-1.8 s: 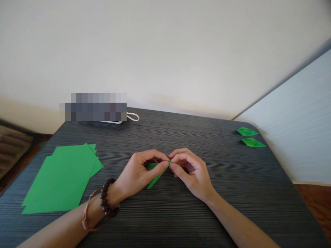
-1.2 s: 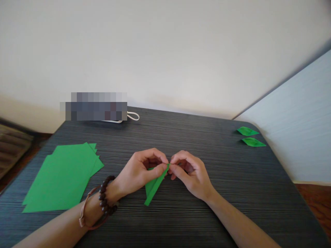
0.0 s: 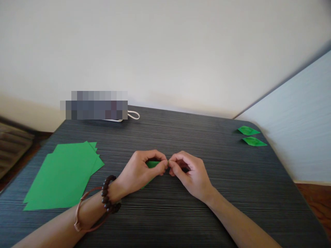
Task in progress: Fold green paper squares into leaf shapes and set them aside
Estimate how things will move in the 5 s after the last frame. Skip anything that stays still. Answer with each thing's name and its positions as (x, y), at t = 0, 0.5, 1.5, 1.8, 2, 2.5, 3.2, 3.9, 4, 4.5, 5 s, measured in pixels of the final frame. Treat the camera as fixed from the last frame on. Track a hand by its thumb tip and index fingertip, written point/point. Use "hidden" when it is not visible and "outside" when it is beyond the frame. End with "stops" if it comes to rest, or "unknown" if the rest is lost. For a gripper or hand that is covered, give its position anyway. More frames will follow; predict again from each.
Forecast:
folded green paper: (154, 164) (155, 163) (172, 157) (174, 157) (173, 158) (175, 159) stops
left hand: (166, 162)/(167, 168) (168, 161)/(168, 163) (168, 161)/(163, 152) (166, 157)/(161, 153) (164, 159)/(157, 152) (163, 159)/(162, 156) (160, 157)/(162, 158) (162, 156)/(163, 157) (164, 156)/(163, 156) (163, 157)/(164, 156) (160, 147)/(164, 152)
right hand: (170, 164)/(169, 166) (173, 160)/(173, 164) (173, 161)/(174, 159) (174, 161)/(174, 158) (174, 162)/(173, 159) (175, 163)/(172, 160) (175, 162)/(172, 160) (175, 161)/(173, 160) stops

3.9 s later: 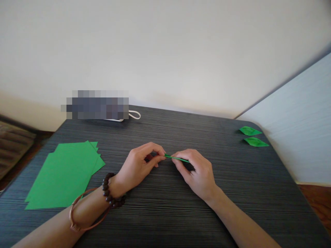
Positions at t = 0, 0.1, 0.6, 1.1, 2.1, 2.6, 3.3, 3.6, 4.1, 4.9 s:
folded green paper: (176, 158) (177, 158) (178, 159) (177, 159) (180, 159) (178, 158) (177, 161) (170, 158) (168, 161) (168, 160)
left hand: (163, 156)/(164, 157) (165, 156)/(164, 156) (163, 157)/(165, 156) (161, 147)/(165, 152) (165, 159)/(165, 161) (164, 154)/(164, 156) (167, 156)/(169, 152) (163, 148)/(165, 147) (168, 159)/(169, 146) (165, 156)/(167, 144)
right hand: (176, 161)/(174, 160) (176, 161)/(175, 159) (175, 161)/(178, 159) (176, 161)/(176, 159) (175, 161)/(176, 157) (176, 160)/(176, 157) (174, 157)/(177, 154) (174, 158)/(175, 154) (173, 160)/(170, 153) (171, 164)/(169, 151)

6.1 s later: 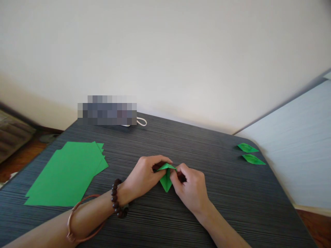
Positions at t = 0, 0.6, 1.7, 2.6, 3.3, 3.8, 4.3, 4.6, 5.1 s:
folded green paper: (167, 176) (170, 169) (169, 164) (170, 165) (169, 165) (168, 167) (169, 169) (167, 164) (167, 165)
left hand: (166, 170)/(173, 164) (168, 164)/(172, 155) (167, 162)/(173, 156) (170, 164)/(175, 157) (171, 172)/(174, 167) (171, 174)/(174, 169) (172, 176)/(174, 175) (171, 171)/(172, 171) (171, 172)/(175, 168)
right hand: (174, 171)/(176, 178) (179, 169)/(175, 164) (181, 171)/(168, 163) (178, 169)/(179, 156) (176, 172)/(180, 156) (175, 172)/(178, 175) (176, 174)/(181, 178) (177, 172)/(175, 167) (178, 169)/(175, 168)

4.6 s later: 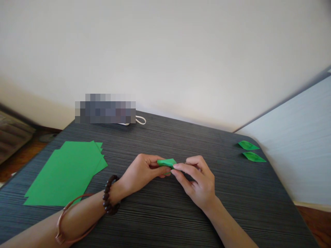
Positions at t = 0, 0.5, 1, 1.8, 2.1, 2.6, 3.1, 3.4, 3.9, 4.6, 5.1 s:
folded green paper: (167, 163) (167, 164) (167, 164) (168, 172) (171, 166) (171, 168) (170, 167) (171, 168) (171, 173) stops
left hand: (170, 170)/(172, 170) (171, 170)/(175, 167) (170, 169)/(173, 162) (171, 167)/(174, 165) (174, 177)/(176, 167) (173, 175)/(173, 177) (173, 174)/(174, 176) (173, 178)/(174, 177) (174, 173)/(170, 180) (172, 168)/(170, 182) (172, 167)/(171, 173)
right hand: (177, 170)/(175, 166) (177, 168)/(174, 167) (177, 169)/(174, 169) (175, 170)/(178, 166) (178, 166)/(179, 164) (178, 166)/(179, 158) (175, 168)/(175, 161) (177, 166)/(180, 156) stops

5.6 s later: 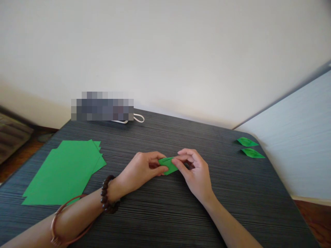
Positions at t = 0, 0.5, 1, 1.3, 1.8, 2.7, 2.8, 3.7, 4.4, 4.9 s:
left hand: (169, 170)/(169, 165) (166, 168)/(169, 170) (169, 171)/(173, 168) (169, 173)/(174, 168) (170, 170)/(172, 168) (166, 167)/(167, 167) (165, 167)/(169, 165) (166, 161)/(165, 164) (166, 163)/(164, 163) (166, 162)/(171, 159)
right hand: (175, 160)/(179, 155) (173, 160)/(173, 160) (177, 171)/(174, 165) (178, 169)/(176, 165) (180, 164)/(176, 162) (179, 162)/(178, 162) (179, 162)/(179, 162) (179, 160)/(179, 162) (179, 162)/(179, 164) (180, 163)/(178, 163)

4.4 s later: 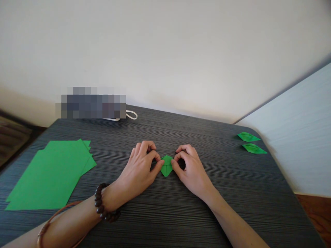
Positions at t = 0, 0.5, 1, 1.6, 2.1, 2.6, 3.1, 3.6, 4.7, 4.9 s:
left hand: (161, 161)/(159, 162) (161, 160)/(166, 157) (161, 161)/(167, 159) (161, 165)/(168, 161) (160, 160)/(167, 156) (161, 169)/(167, 158) (161, 162)/(165, 161) (162, 163)/(155, 169) (158, 166)/(164, 163) (157, 170)/(164, 164)
right hand: (174, 160)/(175, 162) (175, 162)/(173, 161) (177, 162)/(172, 165) (176, 165)/(170, 164) (172, 168)/(168, 162) (171, 174)/(167, 160) (174, 163)/(168, 160) (173, 161)/(171, 164) (175, 167)/(167, 164) (174, 171)/(168, 167)

